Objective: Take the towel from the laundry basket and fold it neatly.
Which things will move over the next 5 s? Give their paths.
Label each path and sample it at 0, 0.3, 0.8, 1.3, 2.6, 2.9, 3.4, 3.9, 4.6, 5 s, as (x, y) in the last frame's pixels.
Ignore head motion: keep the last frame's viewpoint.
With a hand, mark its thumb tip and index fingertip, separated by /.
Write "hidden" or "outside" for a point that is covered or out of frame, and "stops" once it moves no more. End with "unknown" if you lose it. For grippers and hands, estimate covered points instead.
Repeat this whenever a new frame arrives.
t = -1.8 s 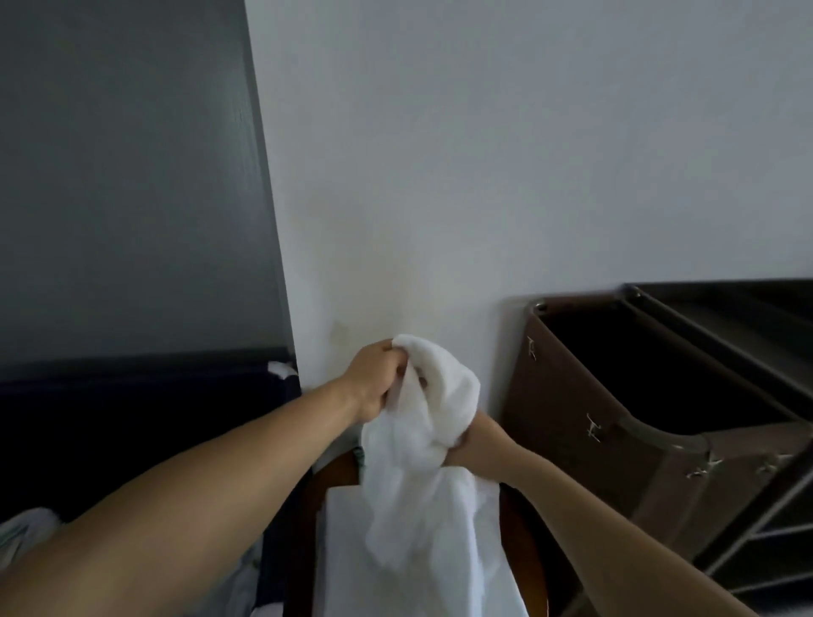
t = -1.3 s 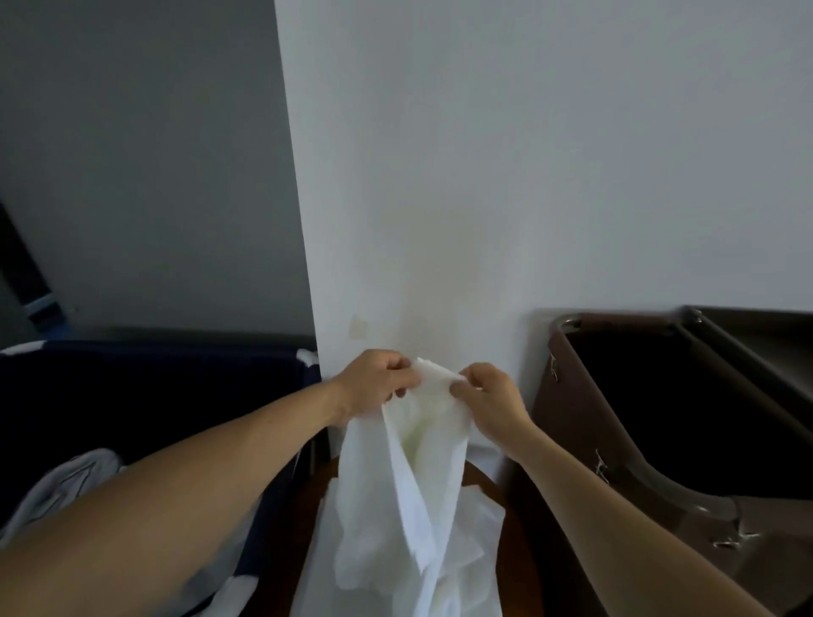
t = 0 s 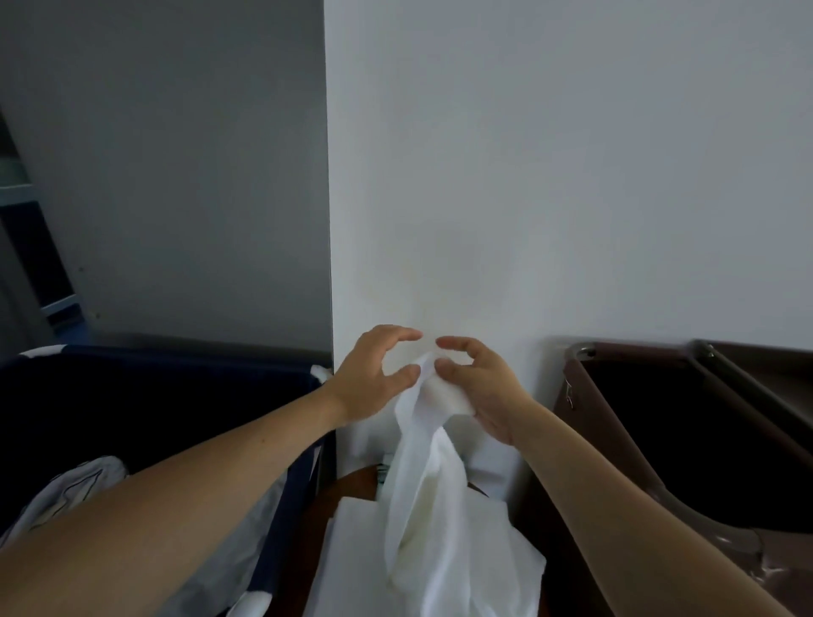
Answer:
white towel: (434, 509) (444, 502) (434, 432) (436, 464) (432, 441) (454, 477) (437, 444) (449, 481) (435, 437) (462, 479)
left hand: (417, 365)/(422, 336) (442, 413)/(433, 358) (376, 235)/(377, 255) (439, 350)/(448, 347) (391, 250)/(383, 265) (442, 351)/(451, 349) (427, 244)/(413, 277) (461, 353)/(467, 341) (377, 248)/(374, 277) (485, 363)/(503, 364)
right hand: (435, 364)/(435, 346) (450, 363)/(430, 357) (450, 370)/(455, 389) (429, 337)/(445, 357) (519, 401)/(522, 415) (506, 366)/(490, 373) (506, 381)/(511, 401) (468, 391)/(497, 401) (516, 409)/(520, 418) (492, 375)/(477, 376)

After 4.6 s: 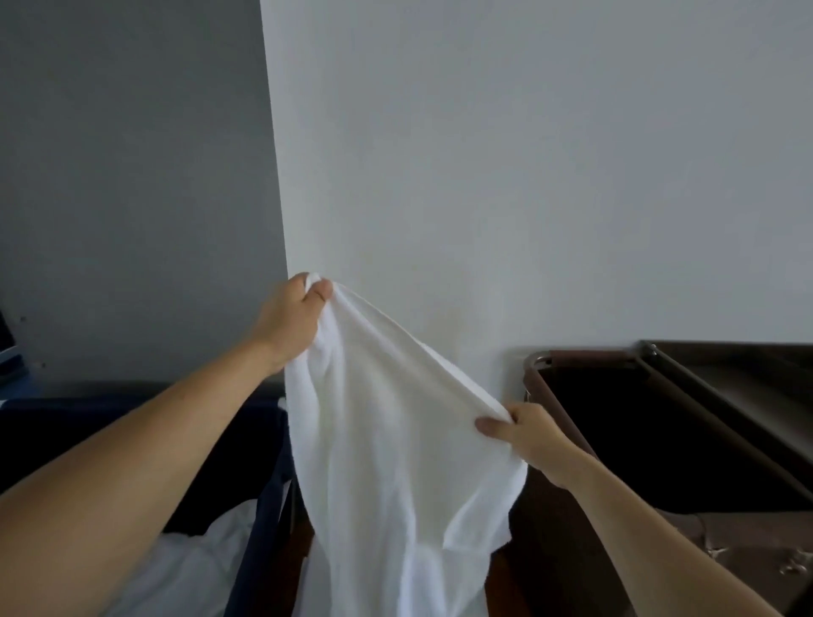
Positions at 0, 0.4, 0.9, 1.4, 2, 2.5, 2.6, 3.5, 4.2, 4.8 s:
white towel: (394, 458) (420, 498) (400, 480) (408, 505) (411, 498) (409, 499) (406, 484) (397, 344) (387, 420) (401, 453)
left hand: (325, 278)/(324, 306) (434, 381)/(453, 380) (370, 333)/(353, 361) (377, 352)/(353, 384) (410, 372)/(429, 387) (406, 370)/(419, 388) (389, 356)/(403, 375) (324, 125)/(323, 155) (335, 238)/(331, 260) (299, 243)/(308, 254)
right hand: (472, 422)/(477, 431) (443, 391)/(429, 394) (486, 411)/(506, 429) (465, 400)/(446, 374) (414, 362)/(425, 377) (407, 383)/(416, 366) (410, 386)/(406, 374) (406, 183)/(428, 206) (453, 383)/(477, 392) (499, 424)/(495, 435)

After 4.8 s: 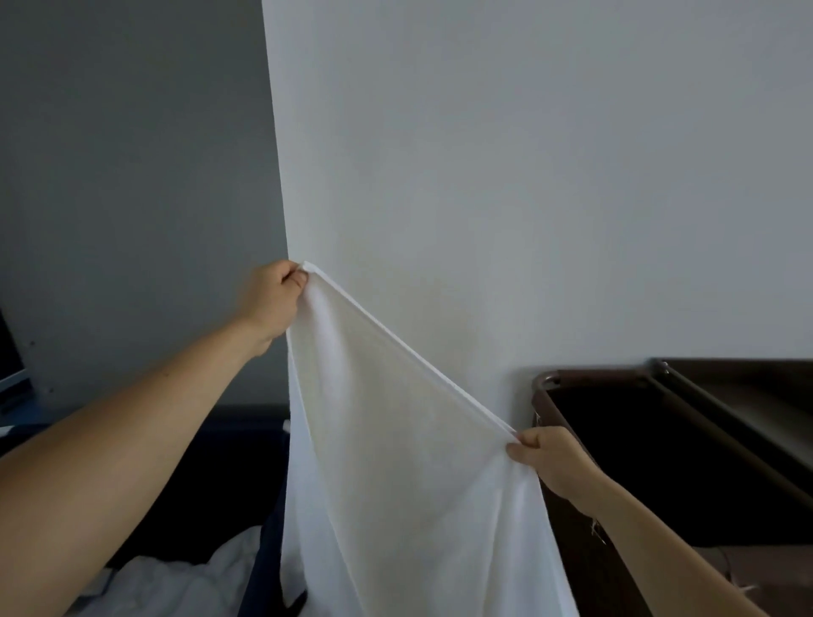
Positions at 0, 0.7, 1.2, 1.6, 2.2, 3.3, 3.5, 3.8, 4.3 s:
white towel: (406, 483) (421, 519) (400, 506) (373, 488) (377, 492) (404, 512) (406, 530) (412, 543) (403, 557)
left hand: (302, 269)/(311, 280) (410, 368)/(406, 378) (382, 350)/(364, 368) (373, 315)/(353, 335) (379, 317)/(362, 334) (282, 338)/(288, 373) (315, 382)/(318, 394) (409, 390)/(403, 413) (430, 415)/(415, 428)
right hand: (507, 450)/(503, 462) (453, 395)/(446, 394) (465, 420)/(459, 431) (444, 443)/(452, 416) (434, 459)/(439, 451) (544, 409)/(548, 411) (507, 420)/(516, 423) (445, 405)/(450, 415) (438, 426)/(429, 425)

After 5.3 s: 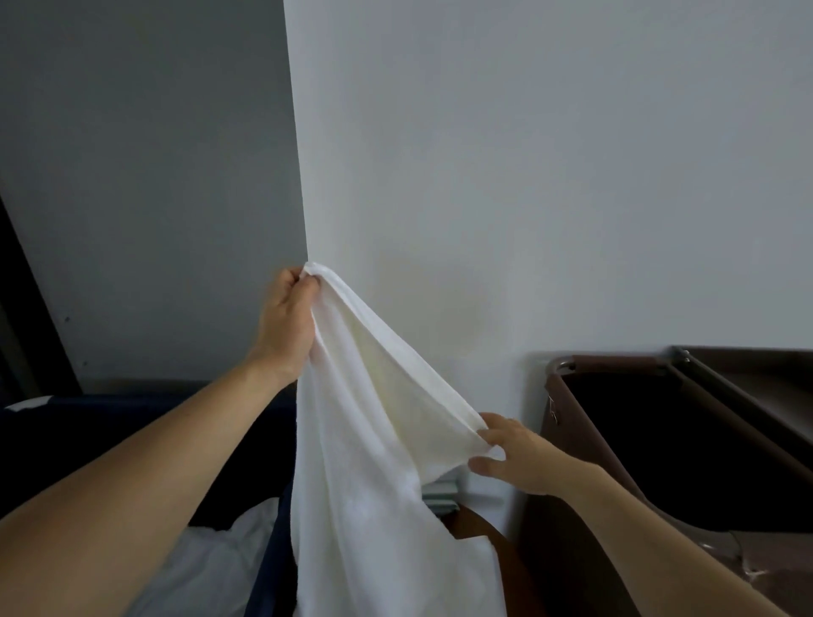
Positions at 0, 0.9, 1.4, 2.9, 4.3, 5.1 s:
white towel: (375, 452) (403, 336) (398, 364) (425, 301) outside outside
left hand: (311, 278)/(319, 284) (228, 154)/(233, 162) (242, 189)/(250, 200) (257, 149)/(264, 160) (323, 529)/(324, 534) (340, 549)/(333, 552)
right hand: (467, 462)/(463, 431) (522, 126)/(549, 90) (528, 199)/(537, 214) (546, 159)/(554, 171) (492, 556)/(494, 564) (489, 558)/(497, 561)

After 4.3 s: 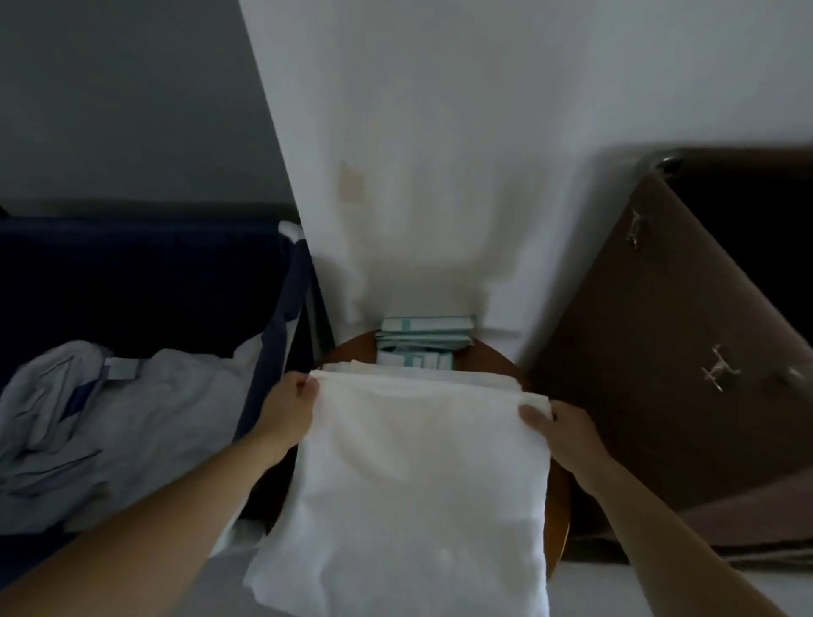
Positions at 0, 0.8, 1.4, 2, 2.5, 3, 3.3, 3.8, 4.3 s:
white towel: (417, 494) (417, 484) (422, 484) (422, 482) (423, 479) (426, 452) (434, 318) (424, 479) (421, 480)
left hand: (311, 376)/(315, 380) (339, 387)/(332, 388) (309, 511)/(284, 512) (304, 539)/(276, 538) (307, 535)/(282, 536) (330, 464)/(322, 452) (289, 290)/(288, 279) (302, 552)/(294, 540) (290, 539)/(283, 531)
right hand: (520, 407)/(521, 413) (509, 399)/(516, 400) (517, 561)/(528, 583) (517, 571)/(536, 597) (512, 565)/(545, 588) (510, 483)/(519, 475) (563, 313)/(579, 310) (526, 554)/(539, 551) (530, 562)/(547, 566)

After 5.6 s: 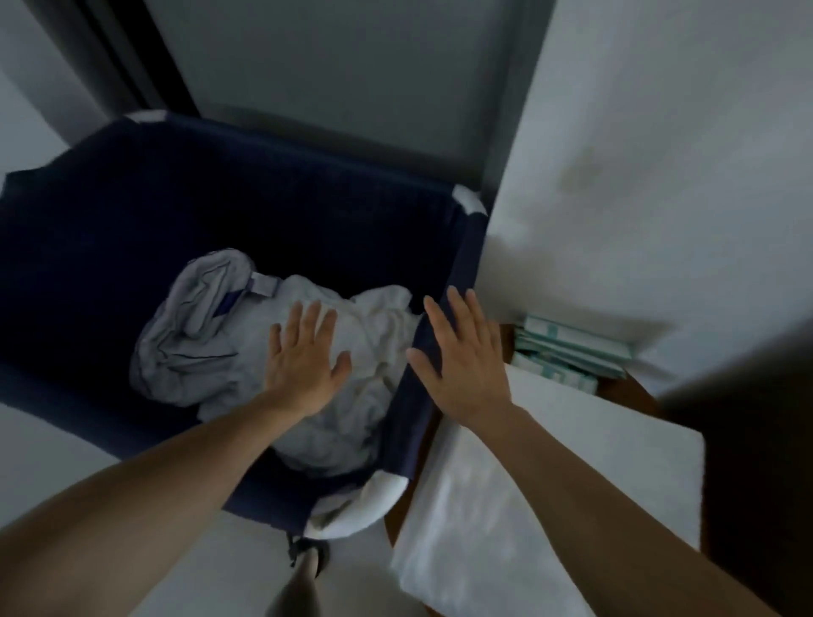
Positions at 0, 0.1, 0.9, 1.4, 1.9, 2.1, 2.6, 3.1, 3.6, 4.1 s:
white towel: (353, 369) (353, 369) (353, 369) (338, 353) (347, 250) (356, 200) (535, 142) outside outside outside
left hand: (346, 352)/(327, 310) (310, 335)/(291, 298) (285, 336)/(278, 316) (292, 353)/(296, 303) (334, 206)/(323, 196) (337, 48)/(340, 59) unknown
right hand: (411, 348)/(428, 298) (371, 332)/(386, 284) (321, 361)/(347, 324) (321, 328)/(330, 328) (322, 176)/(350, 135) (320, 203)/(401, 84) outside unknown

